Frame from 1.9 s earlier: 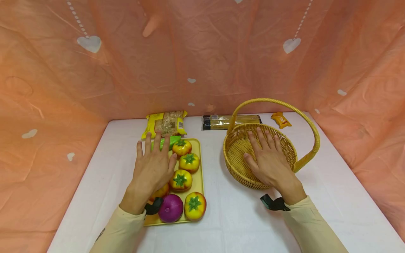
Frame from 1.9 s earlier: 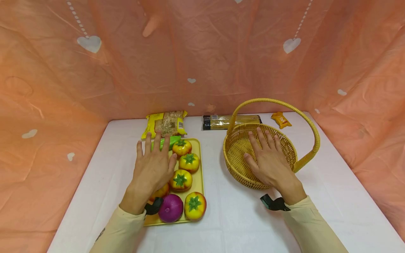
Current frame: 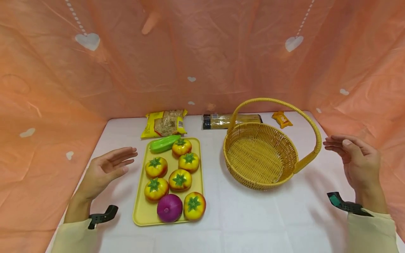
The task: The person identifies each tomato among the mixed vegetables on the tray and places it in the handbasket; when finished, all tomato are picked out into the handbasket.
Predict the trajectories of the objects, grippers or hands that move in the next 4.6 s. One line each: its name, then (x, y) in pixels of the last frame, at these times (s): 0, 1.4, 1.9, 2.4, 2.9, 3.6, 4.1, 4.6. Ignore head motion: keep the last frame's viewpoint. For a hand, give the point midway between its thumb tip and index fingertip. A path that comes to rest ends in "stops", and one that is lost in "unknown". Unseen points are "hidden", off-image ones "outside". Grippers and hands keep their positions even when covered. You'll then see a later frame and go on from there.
yellow-red tomato: (156, 167) (158, 167) (158, 155) (188, 139) (240, 146) (269, 165) (274, 170) (271, 169)
left hand: (127, 159) (154, 166) (154, 155) (183, 140) (238, 145) (268, 165) (274, 167) (263, 164)
right hand: (334, 139) (287, 140) stops

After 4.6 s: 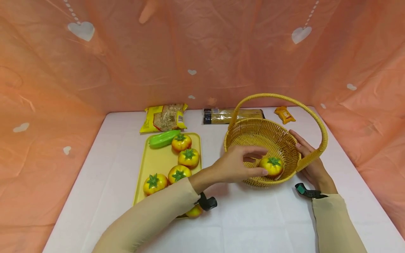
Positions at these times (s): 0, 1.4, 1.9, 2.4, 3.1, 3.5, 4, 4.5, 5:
yellow-red tomato: (156, 185) (156, 185) (153, 181) (182, 159) (249, 150) (255, 163) (268, 169) (268, 171) (266, 172)
left hand: (265, 162) (145, 183) (149, 181) (176, 159) (244, 150) (255, 163) (268, 169) (268, 168) (227, 162)

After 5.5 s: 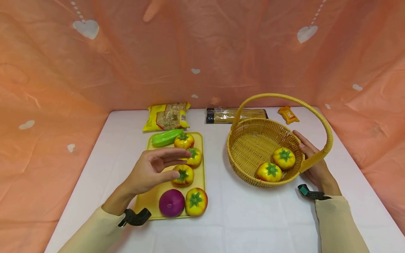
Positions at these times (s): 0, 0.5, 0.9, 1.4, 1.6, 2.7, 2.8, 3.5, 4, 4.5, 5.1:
yellow-red tomato: (183, 176) (183, 176) (183, 175) (184, 176) (183, 175) (236, 149) (242, 149) (252, 157) (255, 163) (261, 163) (263, 166)
left hand: (181, 163) (166, 167) (174, 171) (178, 175) (177, 173) (229, 147) (235, 147) (250, 155) (255, 161) (260, 159) (260, 163)

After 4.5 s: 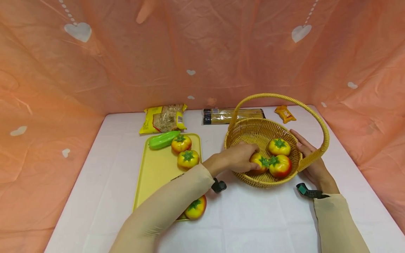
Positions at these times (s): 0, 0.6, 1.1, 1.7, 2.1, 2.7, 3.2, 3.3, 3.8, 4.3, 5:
yellow-red tomato: (189, 159) (189, 159) (189, 159) (189, 159) (189, 159) (190, 159) (192, 161) (192, 161) (192, 152) (227, 145) (250, 147)
left hand: (258, 159) (258, 163) (258, 159) (196, 153) (176, 153) (181, 156) (187, 160) (187, 161) (188, 151) (222, 144) (247, 148)

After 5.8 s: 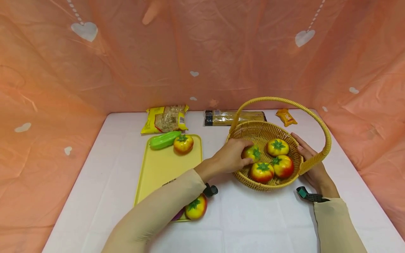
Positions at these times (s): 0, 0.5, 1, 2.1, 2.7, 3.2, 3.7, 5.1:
yellow-red tomato: (184, 144) (184, 144) (184, 144) (184, 144) (185, 141) (193, 144) (193, 143) (244, 154)
purple onion: (178, 214) (170, 209) (167, 199) (167, 199) (167, 199) (169, 199) (173, 204) (173, 204)
left hand: (252, 152) (236, 149) (201, 154) (174, 140) (180, 140) (186, 140) (191, 142) (239, 153)

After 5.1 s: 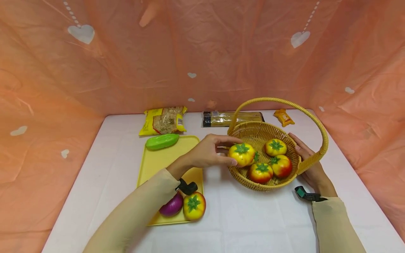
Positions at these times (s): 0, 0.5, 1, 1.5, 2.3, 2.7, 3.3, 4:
yellow-red tomato: (242, 155) (249, 163) (252, 161) (246, 162) (241, 161) stops
purple onion: (171, 205) (171, 205) (171, 205) (171, 205) (171, 205) (171, 205) (167, 190) (163, 182)
left hand: (237, 153) (247, 162) (251, 160) (249, 156) (204, 160) (189, 190) (182, 208) (188, 201)

